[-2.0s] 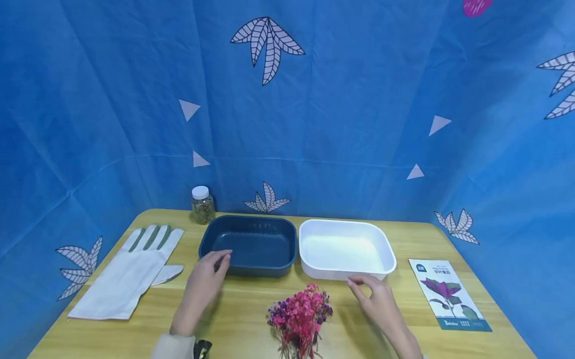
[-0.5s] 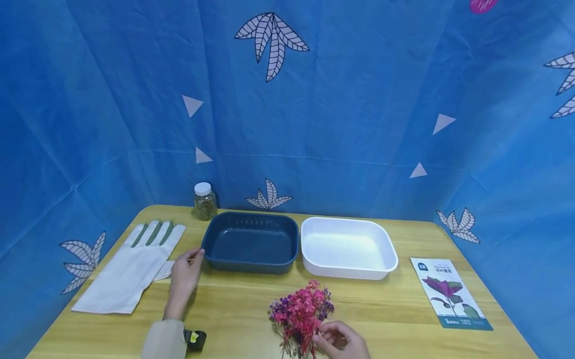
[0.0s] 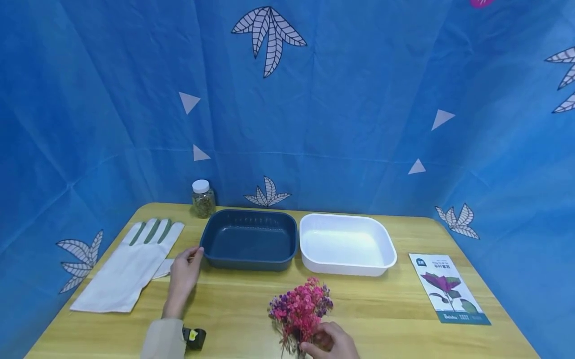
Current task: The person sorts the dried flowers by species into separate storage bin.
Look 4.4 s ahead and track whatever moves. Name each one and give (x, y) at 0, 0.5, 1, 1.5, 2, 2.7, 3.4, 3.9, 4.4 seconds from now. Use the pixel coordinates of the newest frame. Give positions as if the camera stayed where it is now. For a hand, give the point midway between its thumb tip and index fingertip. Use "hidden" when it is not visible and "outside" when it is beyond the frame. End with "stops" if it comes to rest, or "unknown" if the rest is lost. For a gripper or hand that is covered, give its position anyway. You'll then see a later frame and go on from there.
pink dried flower sprig: (310, 298) (310, 298) (312, 298) (321, 294) (324, 273) (297, 238) (266, 217) (252, 224) (245, 236)
right hand: (308, 335) (308, 339) (310, 333) (317, 323) (317, 300) (293, 261) (272, 234) (265, 237) (261, 245)

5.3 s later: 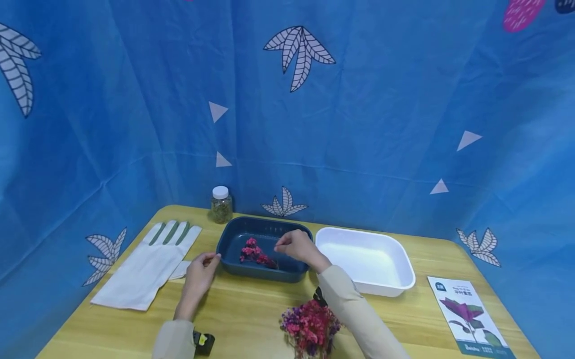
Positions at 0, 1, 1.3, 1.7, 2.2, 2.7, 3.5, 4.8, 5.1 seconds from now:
pink dried flower sprig: (308, 328) (308, 328) (308, 328) (308, 328) (308, 328) (310, 322) (312, 321) (314, 320) (315, 313)
right hand: (277, 248) (308, 262) (314, 277) (314, 304) (312, 331) (306, 342) (302, 347) (306, 341) (308, 334)

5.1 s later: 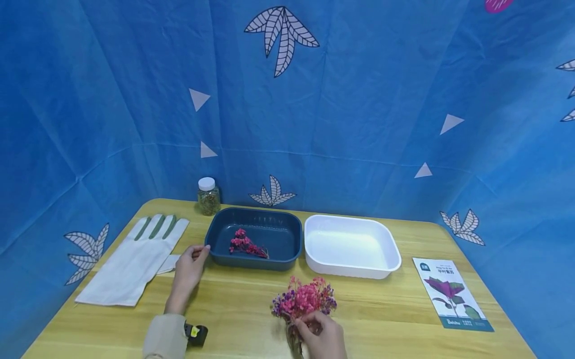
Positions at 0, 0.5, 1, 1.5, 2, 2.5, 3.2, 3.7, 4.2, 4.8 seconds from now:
pink dried flower sprig: (305, 300) (303, 275) (300, 244) (290, 223) (280, 214) (268, 226) (267, 237) (268, 239) (272, 239) (272, 239)
right hand: (299, 320) (303, 293) (301, 262) (294, 238) (284, 228) (276, 238) (273, 241) (274, 234) (280, 229) (304, 248)

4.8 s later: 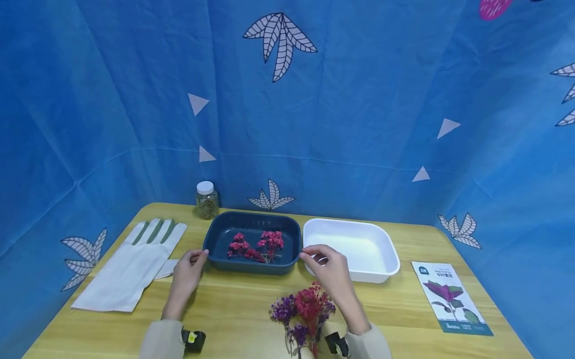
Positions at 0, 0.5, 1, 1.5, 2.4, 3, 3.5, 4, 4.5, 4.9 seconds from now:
pink dried flower sprig: (310, 307) (310, 307) (310, 307) (310, 307) (311, 307) (310, 307) (303, 305) (306, 299) (306, 298) (308, 294)
right hand: (303, 252) (314, 279) (312, 305) (314, 312) (316, 327) (313, 333) (315, 332) (314, 327) (313, 328) (314, 323)

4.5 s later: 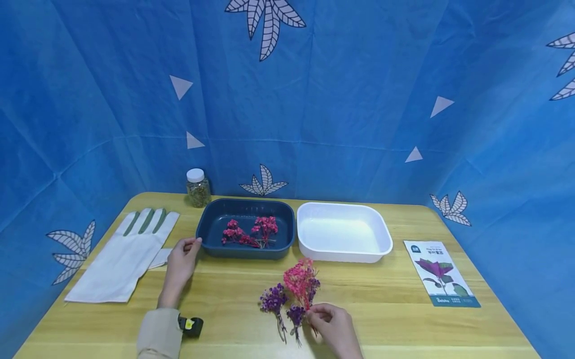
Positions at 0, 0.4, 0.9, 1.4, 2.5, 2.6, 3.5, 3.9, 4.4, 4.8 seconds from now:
pink dried flower sprig: (301, 282) (302, 279) (300, 263) (287, 234) (254, 213) (253, 214) (251, 227) stops
right hand: (308, 311) (309, 306) (307, 291) (297, 260) (270, 228) (269, 229) (271, 230) (281, 226) (302, 232) (318, 246)

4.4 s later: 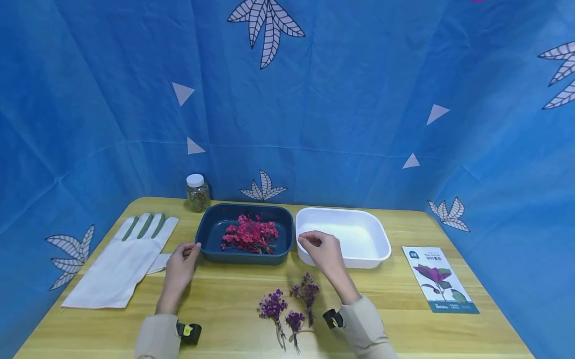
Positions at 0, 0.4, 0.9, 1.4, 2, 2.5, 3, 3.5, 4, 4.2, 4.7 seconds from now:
purple dried flower sprig: (272, 307) (272, 307) (272, 307) (272, 307) (272, 307) (272, 307) (275, 306) (274, 305) (272, 302) (272, 298) (278, 273)
left hand: (200, 243) (200, 242) (198, 240) (204, 234) (244, 255) (266, 278) (274, 298) (273, 304) (273, 302) (273, 298) (278, 274)
right hand: (301, 237) (317, 250) (343, 254) (375, 256) (389, 253) stops

